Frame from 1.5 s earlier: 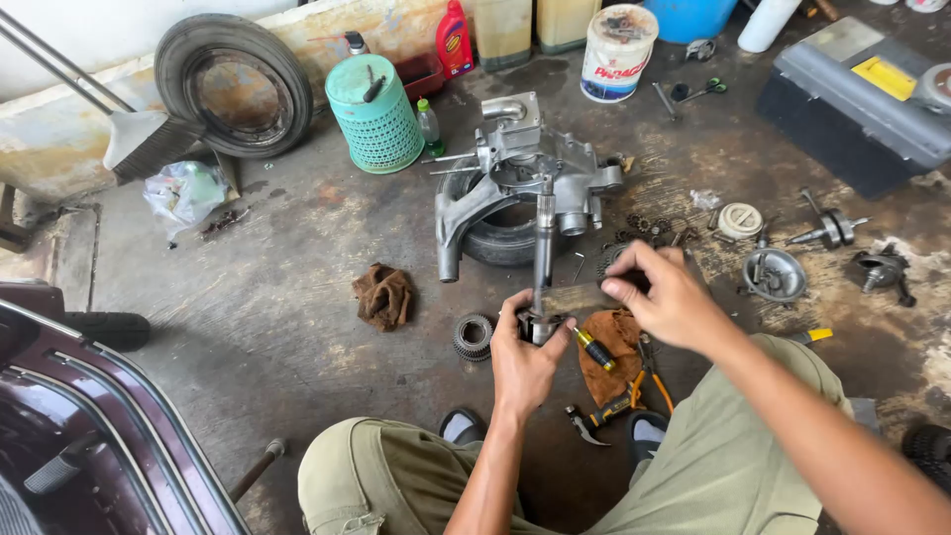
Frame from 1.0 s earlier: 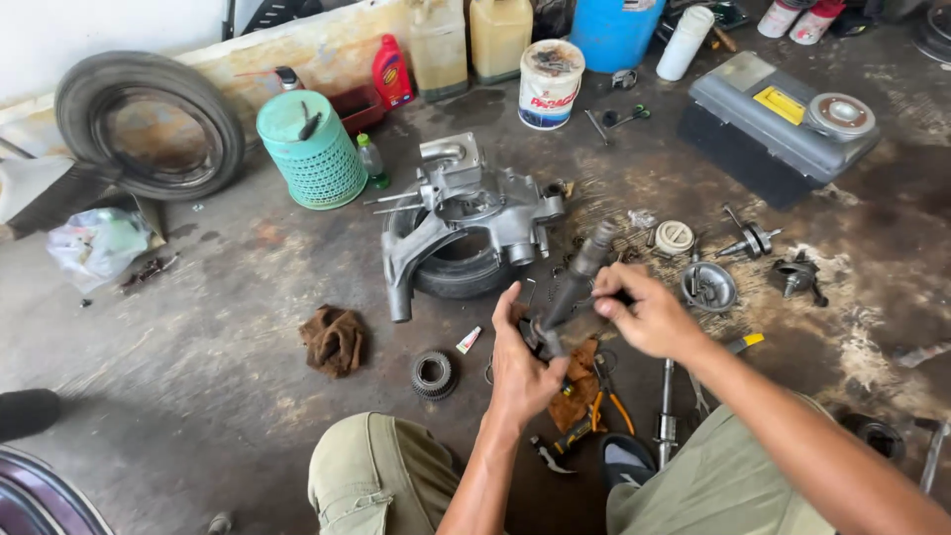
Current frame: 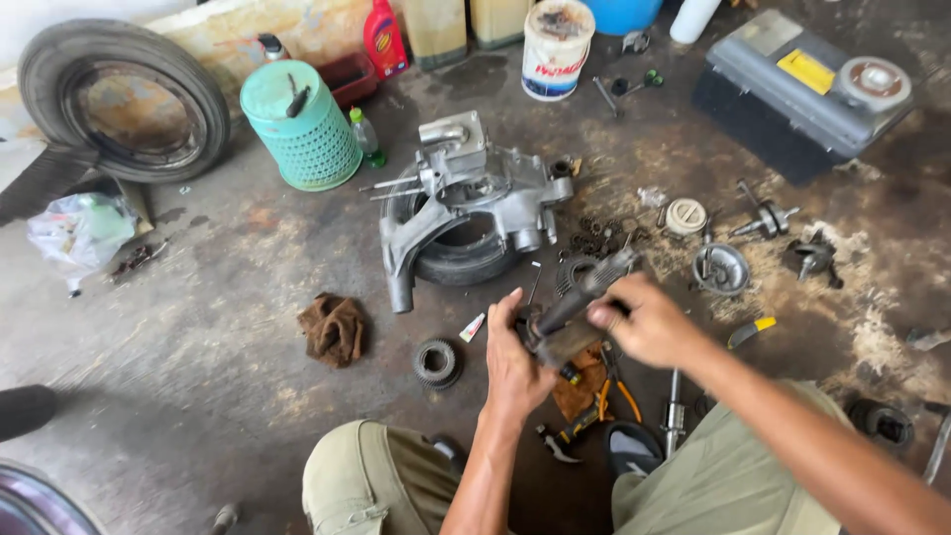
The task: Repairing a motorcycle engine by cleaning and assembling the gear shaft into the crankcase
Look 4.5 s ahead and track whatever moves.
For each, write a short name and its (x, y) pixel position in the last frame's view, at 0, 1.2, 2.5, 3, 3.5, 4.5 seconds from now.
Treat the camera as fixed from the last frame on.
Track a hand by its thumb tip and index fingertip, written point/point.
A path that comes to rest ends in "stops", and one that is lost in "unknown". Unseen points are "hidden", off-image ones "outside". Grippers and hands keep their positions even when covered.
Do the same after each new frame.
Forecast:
flat metal file: (588, 328) (603, 320) (596, 327) (584, 352) (591, 336) (595, 332)
left hand: (563, 338)/(518, 292) (557, 355)/(517, 297) (563, 384)/(519, 302) (580, 391)/(532, 313) (574, 387)/(529, 315) (568, 398)/(529, 326)
right hand: (593, 316)/(598, 310) (605, 305)/(615, 303) (592, 309)/(603, 293) (573, 350)/(566, 306) (574, 342)/(574, 311) (587, 322)/(603, 304)

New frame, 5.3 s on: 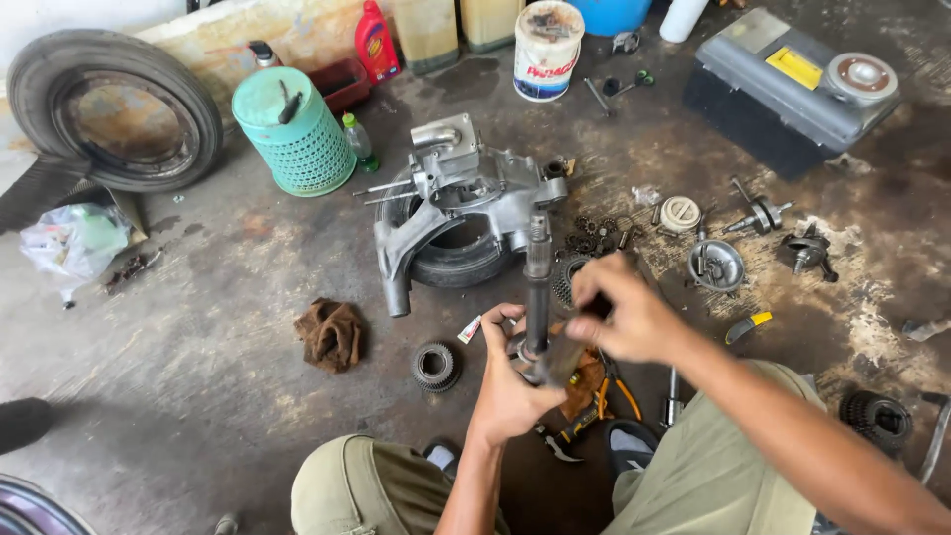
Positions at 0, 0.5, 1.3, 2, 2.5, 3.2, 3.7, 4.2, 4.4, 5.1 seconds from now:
steel gear shaft: (538, 297) (525, 293) (530, 285) (501, 278) (535, 294) (523, 280) (540, 283) (500, 315) (539, 332) (562, 330)
flat metal file: (581, 330) (574, 325) (573, 318) (612, 286) (613, 286) (571, 311) (565, 318) (614, 292) (607, 295) (571, 344)
left hand: (561, 387)/(519, 312) (557, 380)/(515, 314) (545, 355)/(483, 310) (543, 339)/(476, 300) (554, 360)/(522, 307) (542, 359)/(485, 302) (547, 356)/(493, 303) (539, 338)/(501, 304) (532, 350)/(505, 306) (560, 359)/(523, 316)
right hand: (568, 327)/(581, 306) (565, 325)/(586, 302) (563, 317)/(588, 294) (582, 289)/(602, 280) (581, 298)/(589, 286) (562, 314)/(584, 294) (552, 322)/(571, 301) (583, 311)/(597, 290) (576, 317)/(589, 291) (577, 327)/(584, 297)

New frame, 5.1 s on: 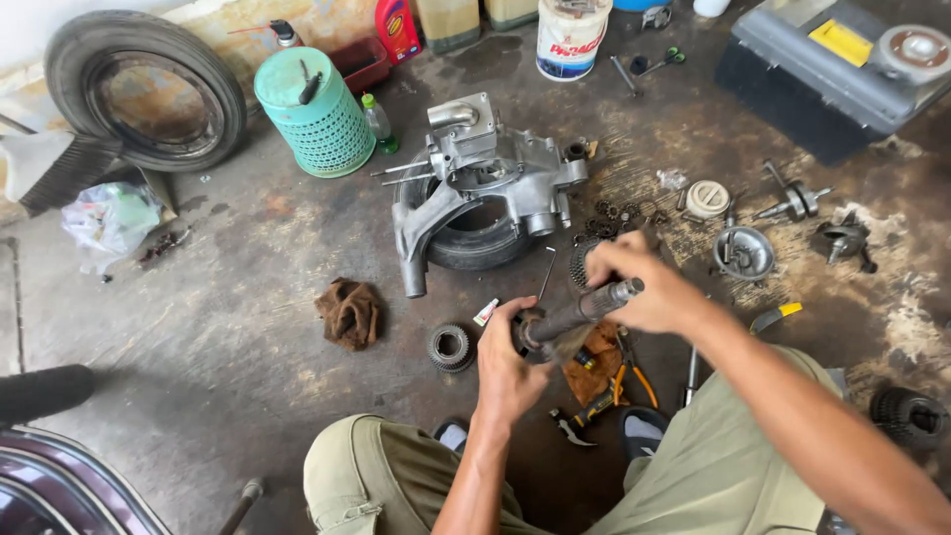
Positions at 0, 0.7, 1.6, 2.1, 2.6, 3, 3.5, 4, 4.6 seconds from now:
steel gear shaft: (572, 317) (565, 307) (542, 288) (520, 271) (538, 273) (533, 269) (535, 271) (534, 283) (573, 305)
flat metal file: (582, 330) (588, 318) (582, 306) (571, 302) (563, 311) (563, 313) (568, 318) (605, 286) (582, 352)
left hand: (569, 346)/(532, 301) (565, 346)/(531, 297) (558, 344)/(520, 298) (554, 338)/(519, 296) (555, 345)/(525, 302) (562, 350)/(533, 306) (573, 360)/(515, 289) (565, 370)/(517, 287) (584, 367)/(508, 278)
right hand: (590, 313)/(597, 282) (592, 306)/(603, 276) (577, 302)/(609, 281) (560, 298)/(588, 281) (554, 309)/(584, 289) (555, 313)/(580, 291) (567, 314)/(590, 293) (578, 308)/(590, 289) (581, 349)/(573, 296)

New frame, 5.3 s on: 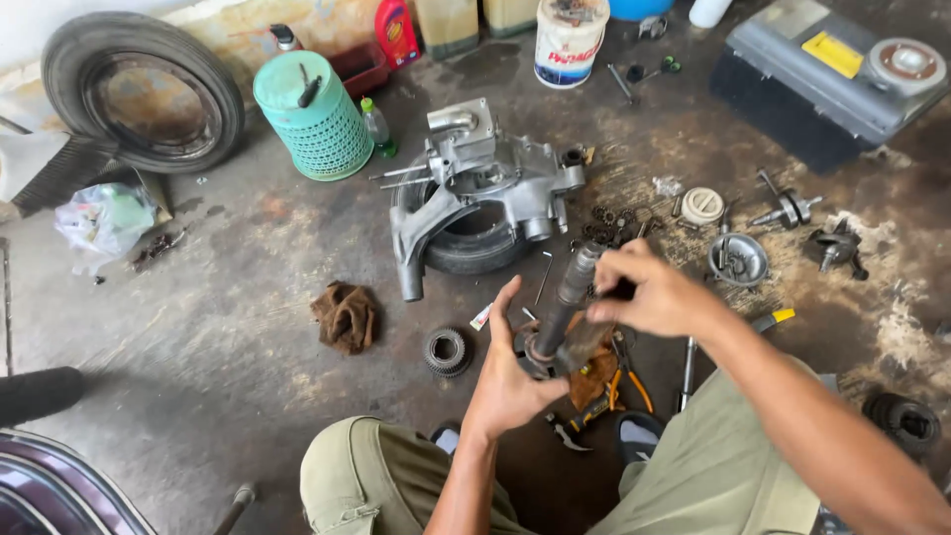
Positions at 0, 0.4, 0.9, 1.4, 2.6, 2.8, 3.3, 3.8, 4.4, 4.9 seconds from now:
steel gear shaft: (563, 309) (555, 300) (537, 309) (547, 316) (514, 321) (509, 319) (541, 332) (574, 347) (571, 340) (578, 333)
flat metal file: (597, 324) (590, 325) (601, 245) (602, 262) (558, 278) (565, 312) (565, 325) (560, 319) (555, 314) (552, 305)
left hand: (563, 383)/(513, 281) (569, 375)/(512, 277) (575, 363)/(524, 302) (557, 351)/(512, 302) (556, 322)/(532, 304) (545, 326)/(526, 297) (559, 338)/(532, 312) (557, 338)/(532, 329) (552, 333)/(527, 320) (566, 356)/(538, 319)
right hand: (594, 319)/(605, 296) (588, 324)/(594, 293) (615, 230)/(622, 240) (577, 317)/(571, 291) (577, 323)/(571, 245) (585, 362)/(569, 296) (584, 392)/(573, 348) (583, 385)/(576, 371) (576, 377)/(567, 362) (564, 355)/(544, 333)

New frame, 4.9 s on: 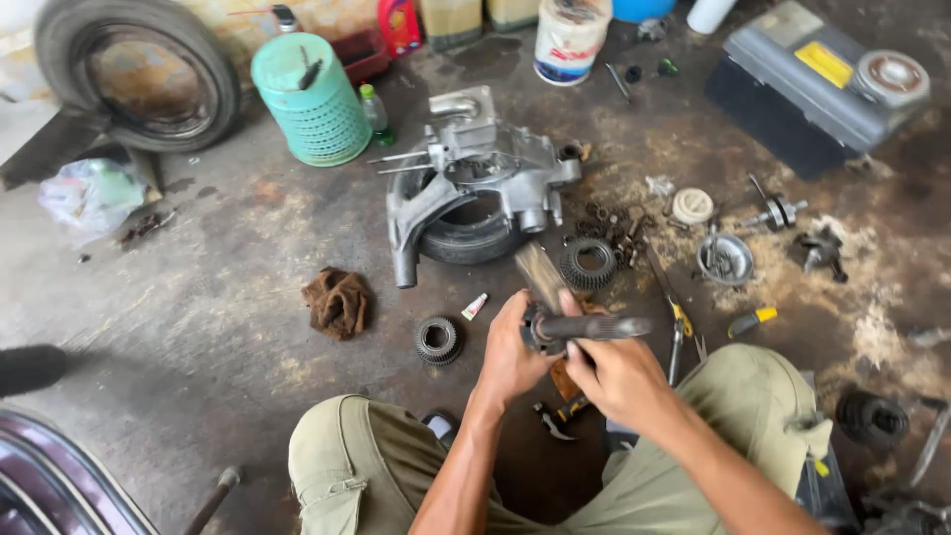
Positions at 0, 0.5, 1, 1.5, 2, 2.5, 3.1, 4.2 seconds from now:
steel gear shaft: (580, 327) (541, 329) (544, 371) (567, 384) (556, 349) (525, 348) (550, 359) (546, 356)
flat metal file: (556, 297) (613, 241) (578, 283) (579, 284) (586, 292) (586, 291) (563, 329) (570, 342)
left hand: (566, 349)/(540, 312) (572, 349)/(544, 313) (587, 353)/(545, 313) (584, 351)/(549, 312) (580, 332)/(559, 302) (552, 330)/(538, 302) (558, 344)/(550, 320) (550, 347)/(541, 312)
right hand: (566, 346)/(546, 324) (632, 275)/(623, 211) (566, 342)/(560, 321) (567, 340)/(565, 326) (573, 315)/(569, 314) (594, 345)/(599, 271) (583, 379)/(578, 327) (595, 400)/(585, 343)

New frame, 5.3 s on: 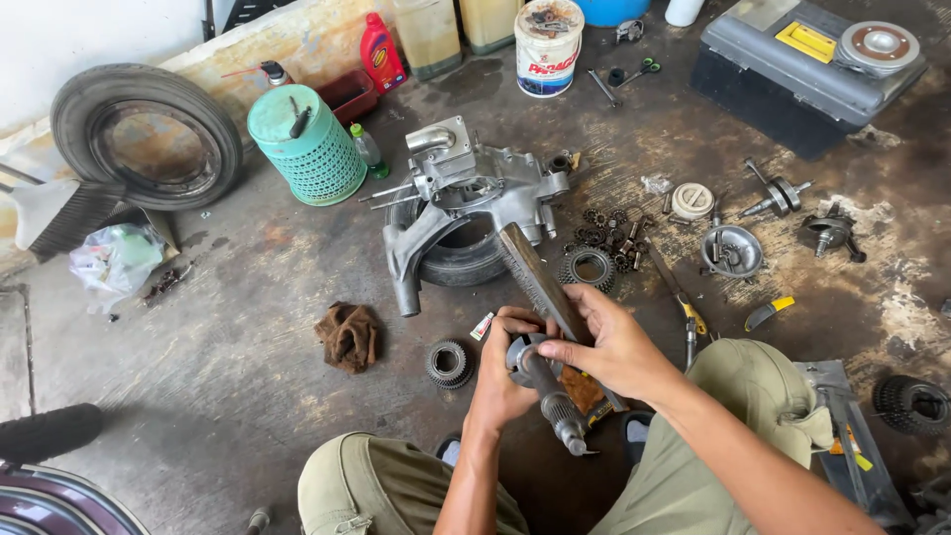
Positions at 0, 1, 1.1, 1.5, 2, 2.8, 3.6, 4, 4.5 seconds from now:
steel gear shaft: (547, 388) (523, 302) (520, 296) (516, 328) (509, 317) (534, 317) (520, 318) (527, 316) (532, 318)
flat metal file: (557, 308) (591, 293) (596, 294) (575, 297) (550, 351) (533, 321) (531, 336) (540, 356) (537, 325)
left hand: (564, 366)/(533, 332) (576, 358)/(542, 319) (566, 351)/(536, 317) (554, 367)/(527, 316) (532, 336)/(508, 313) (526, 338)/(512, 315) (537, 328)/(511, 326) (540, 330)/(512, 325) (535, 352)/(512, 323)
right hand: (543, 354)/(547, 302) (566, 316)/(585, 278) (567, 317)/(589, 275) (555, 336)/(572, 285) (560, 397)/(550, 331) (538, 362)/(535, 326) (537, 375)/(534, 330) (545, 384)/(544, 334) (539, 366)/(539, 327)

